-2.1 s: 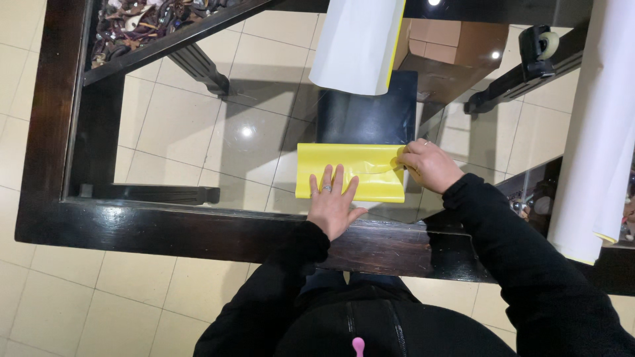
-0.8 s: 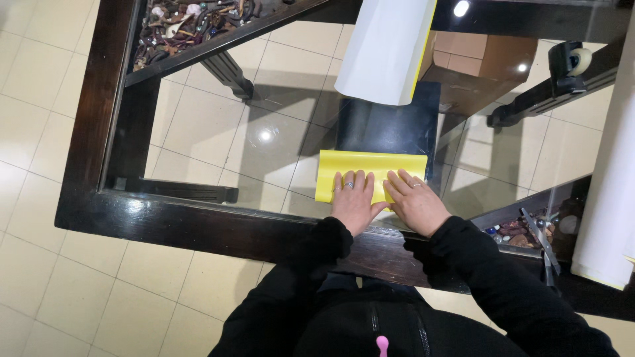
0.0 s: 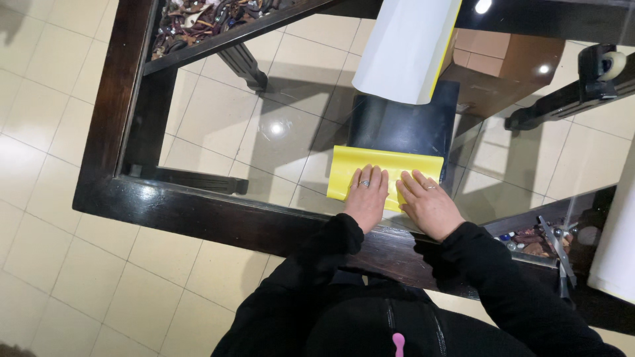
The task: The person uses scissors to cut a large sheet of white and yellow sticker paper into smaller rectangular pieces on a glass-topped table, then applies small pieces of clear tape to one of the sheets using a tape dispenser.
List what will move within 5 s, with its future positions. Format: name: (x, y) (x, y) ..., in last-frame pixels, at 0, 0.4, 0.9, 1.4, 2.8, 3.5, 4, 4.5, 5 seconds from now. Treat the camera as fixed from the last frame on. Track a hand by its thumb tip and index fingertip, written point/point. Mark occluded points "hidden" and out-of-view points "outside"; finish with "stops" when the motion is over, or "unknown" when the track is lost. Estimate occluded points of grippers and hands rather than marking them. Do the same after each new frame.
left hand: (386, 192)/(385, 172) (386, 193)/(385, 171) (380, 199)/(376, 178) (380, 198)/(376, 171) (379, 197)/(377, 172) (386, 177)/(385, 162) (394, 185)/(392, 159) (391, 185)/(394, 159) (389, 183)/(394, 160)
right hand: (400, 207)/(396, 182) (401, 207)/(396, 183) (401, 207)/(397, 183) (401, 208)/(397, 183) (401, 208)/(397, 183) (401, 208)/(397, 183) (400, 208)/(397, 182) (390, 185)/(395, 171) (371, 176)/(399, 150)

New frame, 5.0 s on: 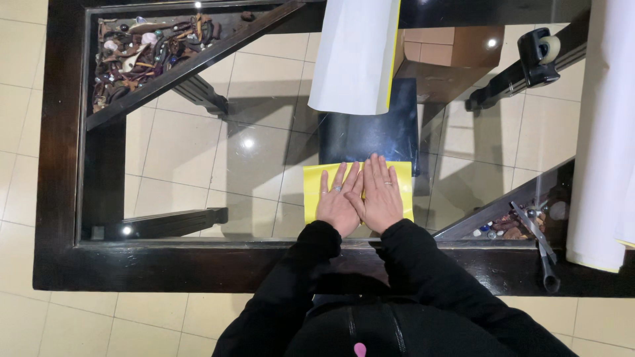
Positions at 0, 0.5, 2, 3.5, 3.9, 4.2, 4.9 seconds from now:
left hand: (363, 198)/(363, 173) (361, 198)/(351, 169) (360, 193)/(345, 164) (357, 194)/(340, 164) (369, 193)/(361, 165) (350, 185)/(342, 161) (342, 211)/(356, 188)
right hand: (344, 193)/(366, 162) (364, 192)/(388, 162) (376, 187)/(390, 160) (385, 187)/(395, 163) (369, 196)/(373, 169) stops

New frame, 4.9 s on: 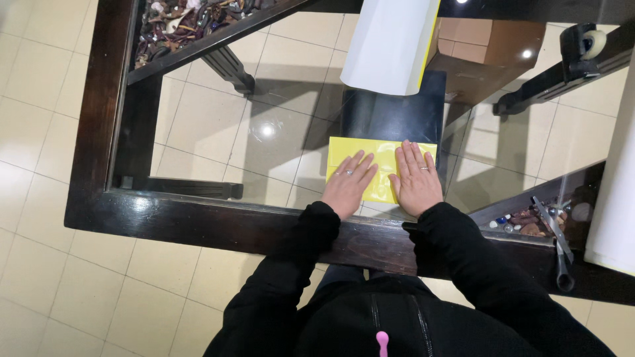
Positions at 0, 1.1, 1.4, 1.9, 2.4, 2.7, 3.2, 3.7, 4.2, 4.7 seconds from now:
black-handled scissors: (557, 237) (557, 237) (557, 237) (557, 237) (557, 237) (562, 238) (498, 223) (493, 193) (421, 174) (418, 177)
left hand: (361, 187)/(377, 167) (358, 194)/(366, 171) (341, 193)/(351, 172) (333, 195)/(340, 171) (381, 197)/(384, 174) (382, 198)/(384, 170) (383, 195)/(385, 171) (384, 195)/(386, 171) (383, 196)/(386, 172) (378, 194)/(381, 168)
right hand: (389, 175)/(397, 148) (404, 206)/(408, 157) (422, 207)/(422, 161) (423, 206)/(422, 162) (460, 201)/(470, 169) (543, 234)/(554, 221) (491, 214)/(492, 204) (474, 190)/(478, 181) (406, 162)/(410, 160) (561, 69)/(628, 44)

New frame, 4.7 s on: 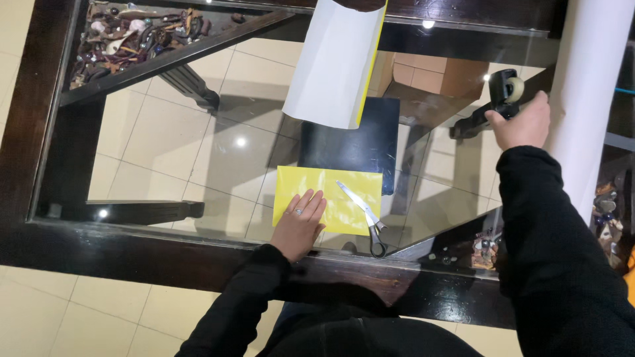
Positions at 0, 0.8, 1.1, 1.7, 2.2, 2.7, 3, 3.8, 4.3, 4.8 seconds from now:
black tape dispenser: (506, 93) (326, 182) (298, 188) (298, 185) (297, 185) (298, 186) (298, 187) (297, 185) (285, 180) (285, 180)
left hand: (322, 227)/(324, 201) (308, 219)/(306, 199) (298, 218)/(300, 207) (303, 219)/(305, 200) (309, 214)/(306, 199) (308, 213)/(306, 199) (308, 214)/(305, 200) (307, 212)/(304, 198) (283, 217)/(276, 202) (323, 236)/(317, 211)
right hand: (489, 112)/(542, 94) (332, 205)/(350, 166) (302, 212)/(320, 180) (315, 204)/(320, 194) (310, 201)/(313, 197) (323, 215)/(325, 217) (322, 215)/(325, 218) (331, 209)/(334, 210) stops

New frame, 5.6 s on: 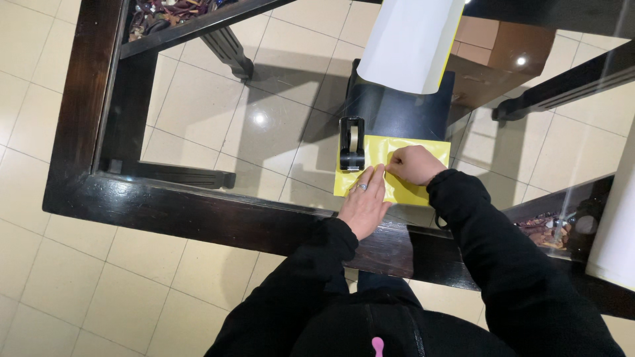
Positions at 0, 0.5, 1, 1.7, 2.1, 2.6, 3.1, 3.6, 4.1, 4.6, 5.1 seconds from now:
black-handled scissors: (439, 181) (439, 181) (439, 181) (454, 193) (468, 172) (457, 153) (461, 156) stops
small piece of clear tape: hidden hidden hidden hidden hidden hidden hidden hidden hidden (356, 176) (377, 187)
left hand: (389, 203)/(382, 178) (389, 203)/(383, 181) (390, 203)/(383, 179) (393, 206)/(391, 178) (393, 206)/(390, 179) (393, 207)/(390, 179) (343, 183)/(332, 161) (345, 175)/(342, 137) (345, 173)/(349, 140) (348, 172)/(362, 156) (345, 172)/(356, 154)
right hand: (388, 167)/(395, 169) (384, 170)/(399, 169) (404, 172)/(419, 169) (425, 185)/(436, 183) (449, 170)/(456, 167) (450, 158)/(454, 149) (374, 175)/(377, 172) (349, 162)/(354, 163) (350, 163)/(354, 165) (356, 182)/(356, 183) (381, 187)/(382, 188)

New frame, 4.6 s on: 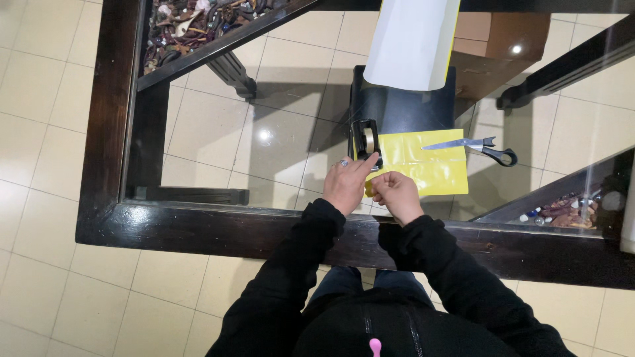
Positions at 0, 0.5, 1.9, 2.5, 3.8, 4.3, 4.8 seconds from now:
small piece of clear tape: (373, 177) (395, 185) (452, 189) (471, 167) (439, 163) stops
left hand: (364, 173)/(377, 156) (362, 173)/(372, 155) (457, 190)/(455, 189) (433, 183)/(434, 164) (432, 184)/(436, 160) (432, 184)/(434, 164) (439, 185)/(435, 163)
right hand: (374, 182)/(374, 183) (399, 184)/(400, 185) (452, 195)/(451, 183) (478, 168)/(477, 167) (440, 162)/(445, 166) (446, 162)/(463, 161) (447, 161)/(465, 161)

